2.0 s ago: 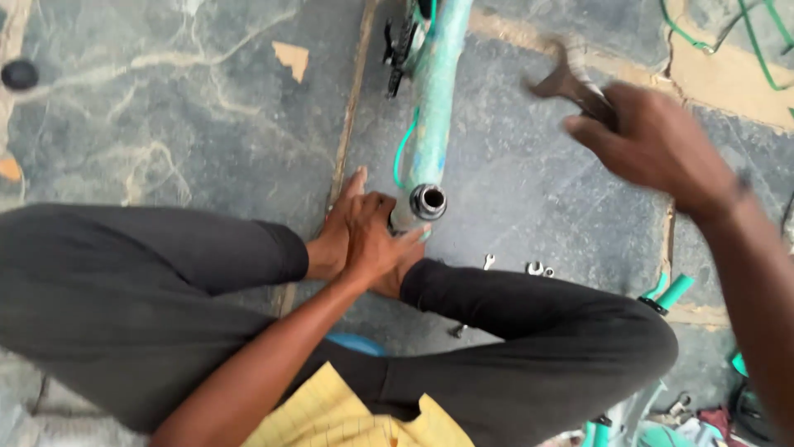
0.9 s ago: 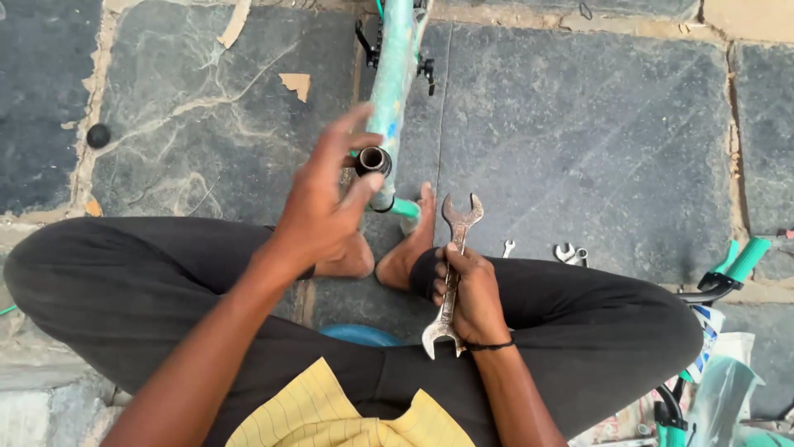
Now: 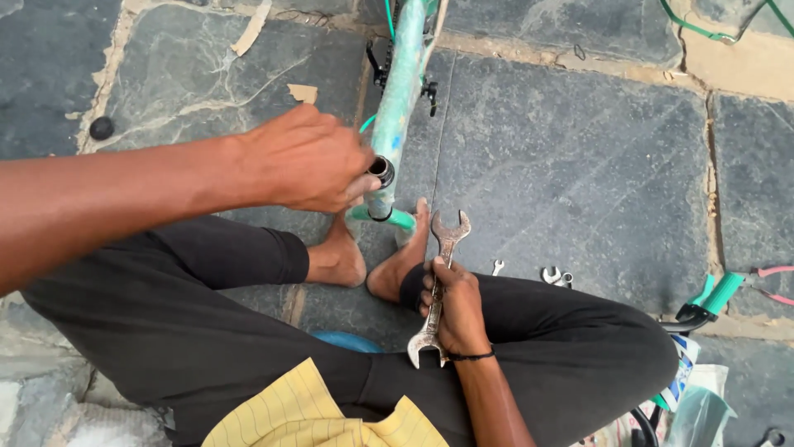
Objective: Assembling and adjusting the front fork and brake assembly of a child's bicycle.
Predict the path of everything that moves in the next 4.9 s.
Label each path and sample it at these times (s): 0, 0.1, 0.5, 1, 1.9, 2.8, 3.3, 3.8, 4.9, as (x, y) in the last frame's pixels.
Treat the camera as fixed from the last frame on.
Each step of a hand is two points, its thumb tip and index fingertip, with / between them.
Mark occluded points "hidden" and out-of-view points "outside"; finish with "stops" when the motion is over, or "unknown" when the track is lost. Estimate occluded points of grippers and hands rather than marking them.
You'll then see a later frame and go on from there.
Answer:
large double open-ended wrench: (439, 289) (439, 296) (438, 291) (375, 306) (328, 285) (284, 259) (331, 285) (403, 243) (313, 257)
black headset locknut: (380, 169) (383, 176) (369, 172) (353, 168) stops
mint green bicycle frame with fork: (399, 89) (402, 98) (393, 85) (382, 76) (339, 75) (352, 80) (355, 82) (342, 71) (357, 72)
left hand: (373, 190)/(351, 161) (377, 188)/(370, 153) (395, 169)/(347, 158) (349, 162)/(348, 147) (356, 197)/(349, 146) (357, 200)/(353, 149) (361, 202)/(355, 154) (355, 199)/(343, 144) (353, 190)/(354, 146)
right hand: (438, 262)/(430, 272) (436, 262)/(430, 273) (438, 261)/(428, 271) (386, 269)/(368, 273) (330, 261)/(325, 255) (298, 234)/(286, 238) (335, 257)/(319, 265) (398, 227)/(393, 249) (313, 239)/(307, 235)

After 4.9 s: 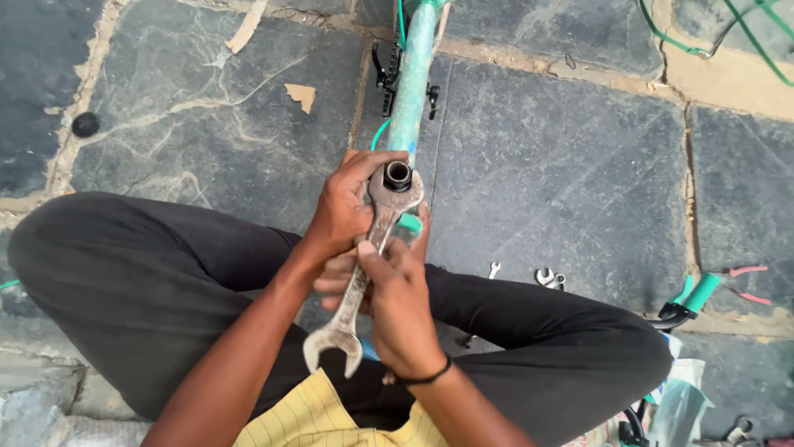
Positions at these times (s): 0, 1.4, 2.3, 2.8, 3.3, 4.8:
large double open-ended wrench: (366, 267) (360, 259) (499, 254) (377, 273) (380, 293) (430, 312)
left hand: (400, 201)/(404, 158) (382, 205)/(397, 167) (385, 213)/(401, 169) (382, 214)/(401, 171) (387, 215)/(404, 173) (401, 196)/(406, 167)
right hand: (368, 249)/(358, 245) (364, 245)/(355, 237) (474, 246)/(470, 263) (389, 253)/(377, 246) (378, 271)/(366, 275) (440, 295)/(418, 301)

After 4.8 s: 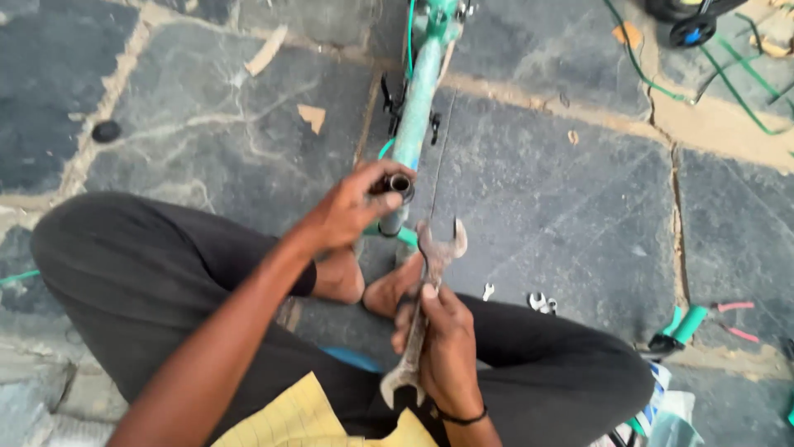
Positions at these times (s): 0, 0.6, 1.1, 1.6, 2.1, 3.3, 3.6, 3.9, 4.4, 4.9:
large double open-ended wrench: (422, 310) (347, 268) (429, 281) (344, 274) (476, 181) (421, 288) (417, 298) (414, 299) (412, 292) (413, 284)
black headset locknut: (398, 186) (404, 194) (386, 186) (385, 185) (385, 185) hidden hidden hidden hidden (405, 170)
mint green bicycle frame with fork: (418, 102) (422, 109) (398, 104) (398, 99) (396, 103) (416, 92) (419, 93) (420, 94) (418, 92) (425, 94)
left hand: (399, 200)/(404, 175) (392, 220)/(412, 180) (396, 207)/(405, 175) (393, 210)/(397, 173) (389, 219)/(386, 163) (419, 184)/(395, 181) (416, 193)/(387, 168) (408, 188)/(377, 162) (416, 180)/(378, 154) (419, 174)/(387, 148)
right hand: (431, 295)/(411, 300) (363, 242)/(345, 241) (426, 258)/(409, 270) (348, 244)/(329, 247) (451, 179)/(455, 184) (417, 263)/(412, 285) (414, 270)/(406, 285) (412, 272)/(405, 287) (413, 268)/(404, 283) (413, 259)/(406, 273)

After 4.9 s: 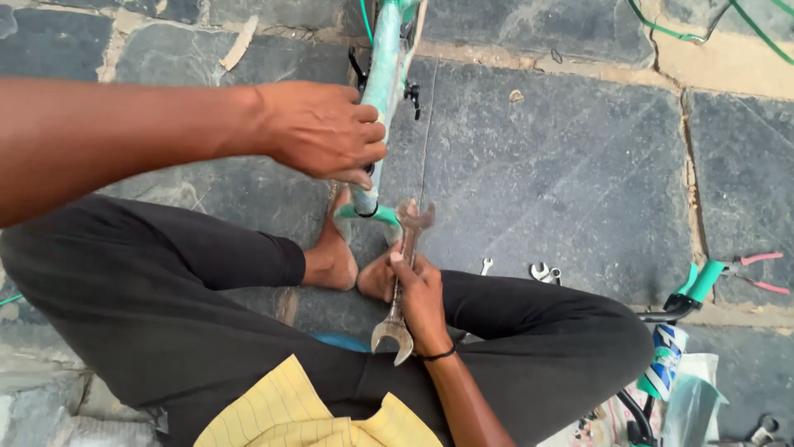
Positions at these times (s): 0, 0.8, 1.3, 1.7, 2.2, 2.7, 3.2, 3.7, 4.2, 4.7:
large double open-ended wrench: (402, 281) (405, 289) (409, 290) (403, 280) (467, 205) (402, 222) stops
black headset locknut: (368, 166) (362, 171) (358, 174) (349, 166) (338, 156) (326, 145) (319, 144) (328, 146) (301, 149) (305, 150)
mint green bicycle frame with fork: (381, 81) (377, 86) (373, 87) (379, 84) (366, 70) (348, 66) (345, 62) (348, 65) (339, 66) (339, 68)
left hand: (383, 170)/(351, 144) (376, 162)/(318, 169) (350, 183)/(346, 149) (383, 157)/(332, 160) (376, 167)/(328, 153) (349, 211)/(338, 191) (367, 209)/(355, 188) stops
right hand: (396, 257)/(390, 272) (403, 260)/(396, 277) (405, 263)/(398, 280) (401, 257)/(395, 265) (461, 215)/(470, 216) (323, 139)/(358, 138) (312, 157)/(351, 144) (316, 151)/(355, 155) (297, 154)/(323, 140) (301, 157)/(333, 142)

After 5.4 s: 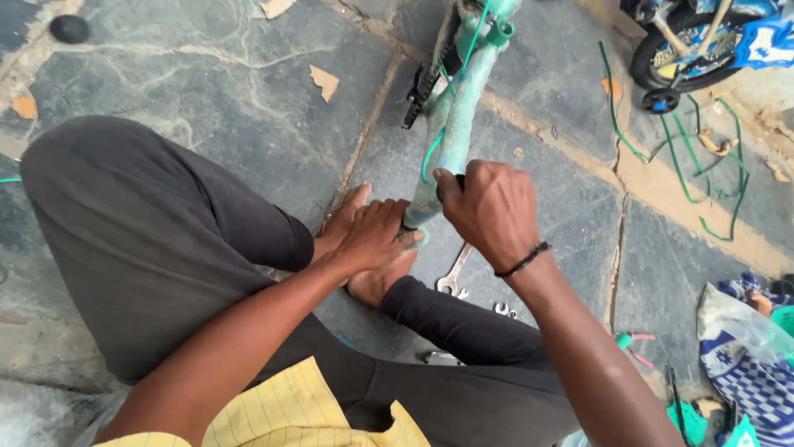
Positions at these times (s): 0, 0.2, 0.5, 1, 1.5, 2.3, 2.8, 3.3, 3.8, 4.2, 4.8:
black headset locknut: (455, 184) (456, 184) (463, 186) (463, 181) (462, 176) (454, 170) (458, 174) (463, 179) (467, 183) (468, 190) (477, 188)
mint green bicycle frame with fork: (464, 102) (466, 102) (470, 102) (470, 107) (469, 107) (465, 106) (493, 120) (499, 116) (477, 110) (484, 112) (485, 112)
left hand: (421, 237)/(406, 203) (421, 238)/(406, 207) (422, 236)/(407, 206) (424, 236)/(410, 205) (425, 235)/(411, 206) (416, 231)/(406, 192) (443, 217)/(439, 157) (442, 202)/(448, 162) (449, 216)/(457, 168) stops
right hand: (437, 174)/(474, 197) (441, 182)/(470, 195) (446, 191)/(462, 183) (442, 177)/(479, 200) (443, 172)/(477, 190) (443, 179)/(464, 179) (437, 206)/(445, 190) (439, 198)/(446, 172) (454, 187)/(470, 180) (470, 189)/(471, 180) (466, 196)/(468, 170)

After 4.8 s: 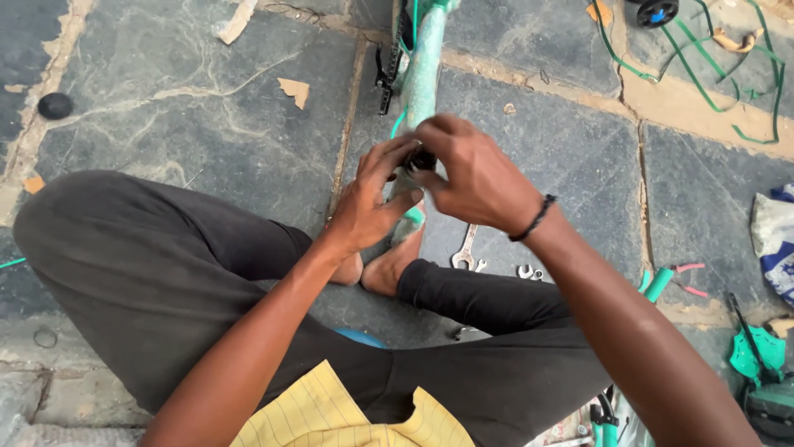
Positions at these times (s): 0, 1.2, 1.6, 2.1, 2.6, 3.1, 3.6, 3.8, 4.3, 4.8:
black headset locknut: (422, 159) (411, 153) (411, 147) (491, 125) (464, 180) (448, 236) stops
mint green bicycle frame with fork: (423, 77) (424, 74) (418, 74) (434, 71) (439, 78) (396, 91) (428, 62) (428, 66) (419, 75) (409, 93)
left hand: (421, 193)/(415, 142) (421, 193)/(410, 144) (418, 191)/(408, 143) (462, 176)/(441, 159) (453, 164)/(427, 149) (350, 181)/(355, 185) (372, 144)/(366, 173) (383, 142)/(375, 173) (376, 162)/(372, 189) (379, 187)/(373, 177)
right hand: (417, 170)/(414, 143) (414, 162)/(420, 152) (395, 154)/(416, 145) (468, 141)/(485, 116) (452, 188)/(460, 185) (414, 189)/(400, 203) (432, 174)/(416, 187) (435, 163)/(419, 193) (411, 189)/(406, 196) (564, 228)/(572, 217)

